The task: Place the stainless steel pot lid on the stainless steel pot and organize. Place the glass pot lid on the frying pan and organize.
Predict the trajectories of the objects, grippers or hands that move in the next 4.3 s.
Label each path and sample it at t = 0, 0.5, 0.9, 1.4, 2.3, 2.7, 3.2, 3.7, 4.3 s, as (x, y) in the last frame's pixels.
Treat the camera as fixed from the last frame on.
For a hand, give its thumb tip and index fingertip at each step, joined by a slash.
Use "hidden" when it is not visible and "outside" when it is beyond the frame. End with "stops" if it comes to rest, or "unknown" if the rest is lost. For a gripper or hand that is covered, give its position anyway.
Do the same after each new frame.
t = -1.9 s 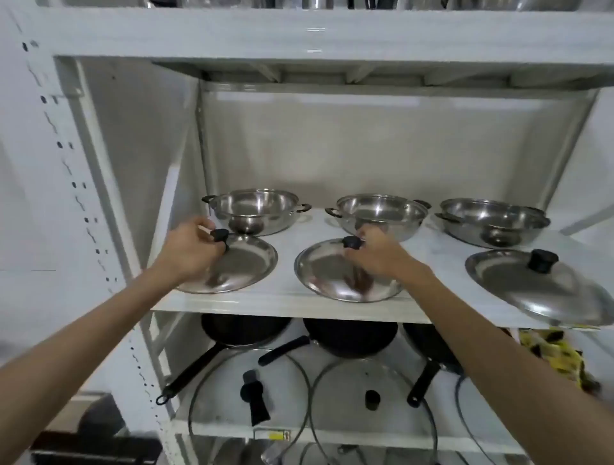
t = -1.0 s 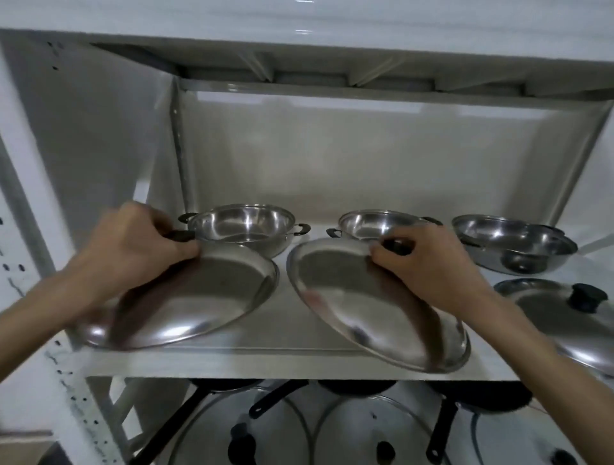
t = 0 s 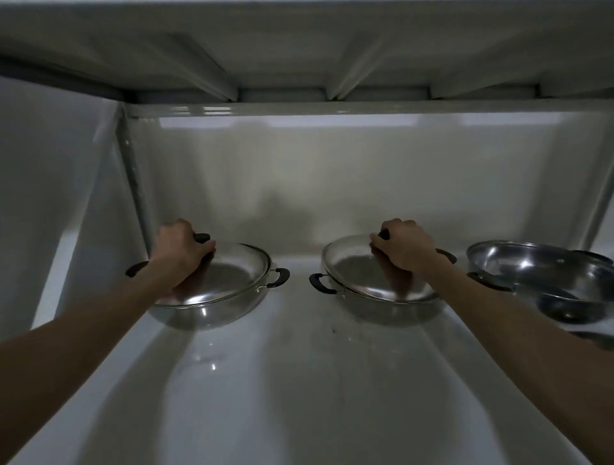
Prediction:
stainless steel lid with black knob: (593, 339) (593, 339) (593, 339) outside (558, 261) (532, 254) (534, 269) (539, 272) outside
left hand: (217, 242)/(192, 246) (218, 240)/(195, 248) (238, 237)/(220, 218) (379, 394)/(383, 384) (521, 402)/(521, 391) (494, 280)/(505, 289) (486, 294)/(504, 291) (494, 284)/(508, 293) outside
right hand: (374, 234)/(389, 240) (371, 236)/(389, 240) (532, 265)/(547, 268) outside (575, 220)/(594, 224) (546, 220)/(562, 222) (535, 235)/(553, 237) (534, 241)/(554, 237) outside

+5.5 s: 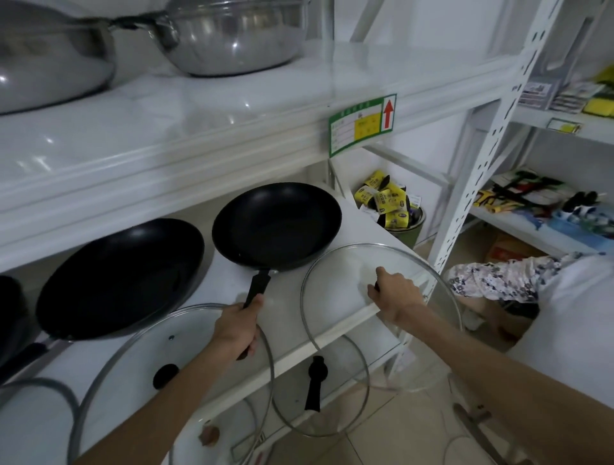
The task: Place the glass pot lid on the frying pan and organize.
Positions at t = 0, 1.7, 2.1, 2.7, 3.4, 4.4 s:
glass lid with brown knob: (380, 314) (293, 238) (288, 232) (281, 223) stops
black frying pan: (276, 226) (300, 248) (297, 241) (291, 231) stops
glass lid with brown knob: (171, 388) (171, 388) (171, 388) (171, 388) (180, 422) (116, 293)
black frying pan: (123, 278) (123, 278) (123, 278) (123, 278) (139, 271) (116, 301)
left hand: (262, 295)/(256, 322) (331, 294)/(337, 306) unknown
right hand: (371, 282)/(383, 285) (264, 206)/(273, 203) unknown

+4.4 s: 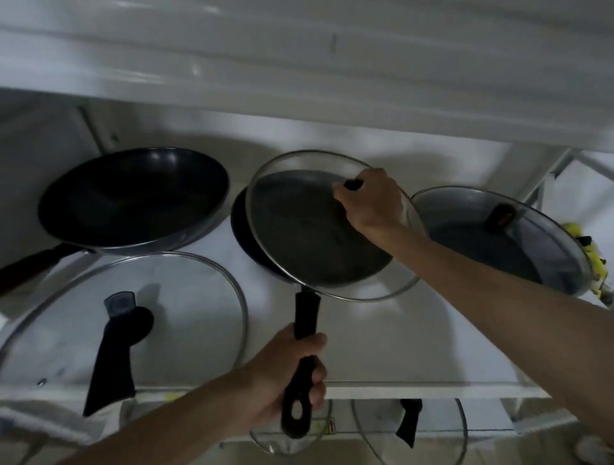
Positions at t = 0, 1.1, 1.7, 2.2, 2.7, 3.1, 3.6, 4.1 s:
glass lid with brown knob: (336, 224) (312, 229) (284, 228) stops
black frying pan: (302, 230) (321, 244) stops
glass lid with long black grip: (125, 345) (125, 345) (151, 352) (134, 403) (122, 270) (151, 219) (148, 213) (120, 217)
black pan with red-brown handle: (134, 198) (134, 198) (148, 198) (147, 197) (126, 212) (137, 223) (140, 225) (133, 225)
left hand: (326, 343)/(319, 342) (267, 350)/(269, 359) outside outside/(23, 280) (21, 349)/(36, 327) (33, 372)/(37, 315) (44, 370)/(40, 315) (40, 366)/(47, 324)
right hand: (336, 179)/(348, 194) (282, 202)/(307, 165) (94, 346)/(119, 322) (72, 401)/(94, 389) (60, 237)/(39, 237) (101, 192)/(119, 184) (100, 189)/(119, 175) (50, 194)/(86, 167)

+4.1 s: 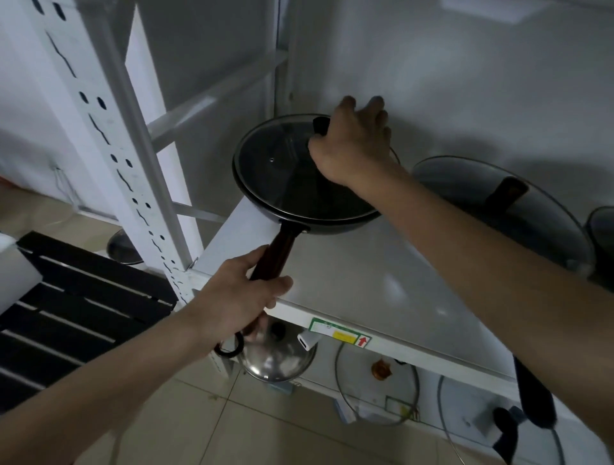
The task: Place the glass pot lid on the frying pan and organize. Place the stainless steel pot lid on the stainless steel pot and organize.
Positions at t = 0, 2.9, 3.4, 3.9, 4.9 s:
black pan with red-brown handle: (314, 178) (315, 213) stops
stainless steel lid with black knob: (276, 350) (268, 318) (292, 275) (286, 289) (289, 291)
left hand: (294, 276)/(285, 244) (255, 302)/(259, 299) (280, 328)/(283, 331) (282, 330)/(286, 333) (283, 330)/(284, 339)
right hand: (316, 135)/(339, 117) (277, 300)/(279, 302) (290, 259)/(299, 259) (283, 274)/(290, 272) (286, 288)/(297, 271)

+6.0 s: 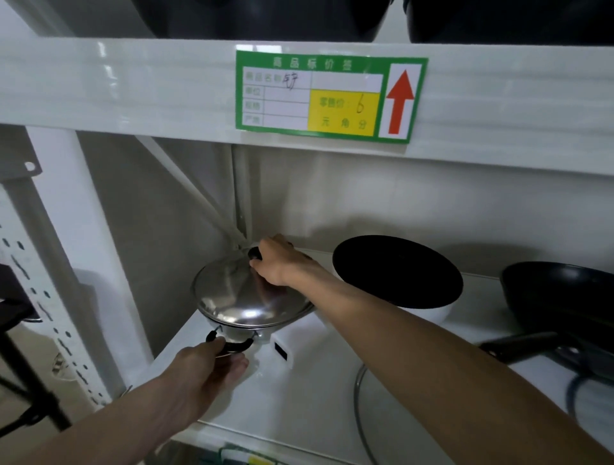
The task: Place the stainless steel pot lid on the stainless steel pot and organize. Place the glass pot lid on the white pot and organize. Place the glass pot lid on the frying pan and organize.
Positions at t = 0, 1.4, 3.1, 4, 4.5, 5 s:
glass lid with orange crown knob: (403, 422) (447, 441) (446, 351) (396, 288) stops
white pot with black interior: (398, 278) (398, 288) (389, 306) (393, 314) stops
black pan with ring-tipped handle: (561, 309) (561, 309) (561, 309) (561, 309) (561, 309) outside
left hand: (229, 342)/(238, 350) (366, 317)/(335, 292) (343, 347)/(320, 330) (349, 346)/(333, 317) (361, 337)/(329, 298) outside
right hand: (255, 256)/(264, 257) (444, 409)/(436, 390) (455, 268)/(482, 303) (388, 251)/(399, 252) (456, 252)/(465, 249) outside

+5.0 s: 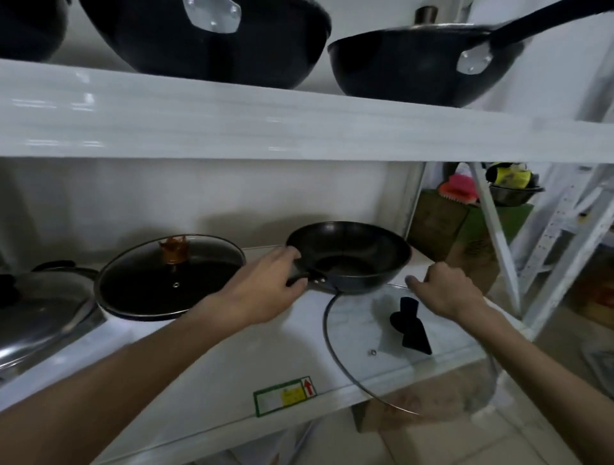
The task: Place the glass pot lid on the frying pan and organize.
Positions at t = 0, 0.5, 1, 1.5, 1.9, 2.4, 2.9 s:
glass lid with long black grip: (408, 347) (414, 350) (493, 352) (394, 262) (353, 257) (344, 257) (345, 254)
black pan with ring-tipped handle: (348, 255) (349, 255) (350, 257) (339, 258) (343, 265) stops
left hand: (309, 275)/(305, 253) (300, 282)/(284, 292) (306, 291)/(292, 306) (359, 313)/(360, 324) (368, 318)/(362, 334) (368, 317)/(357, 333) (366, 310)/(357, 337)
right hand: (408, 275)/(431, 293) (407, 323)/(415, 323) (502, 318)/(512, 329) (395, 236)/(403, 235) (353, 231)/(358, 228) (341, 229)/(350, 227) (340, 222)/(350, 226)

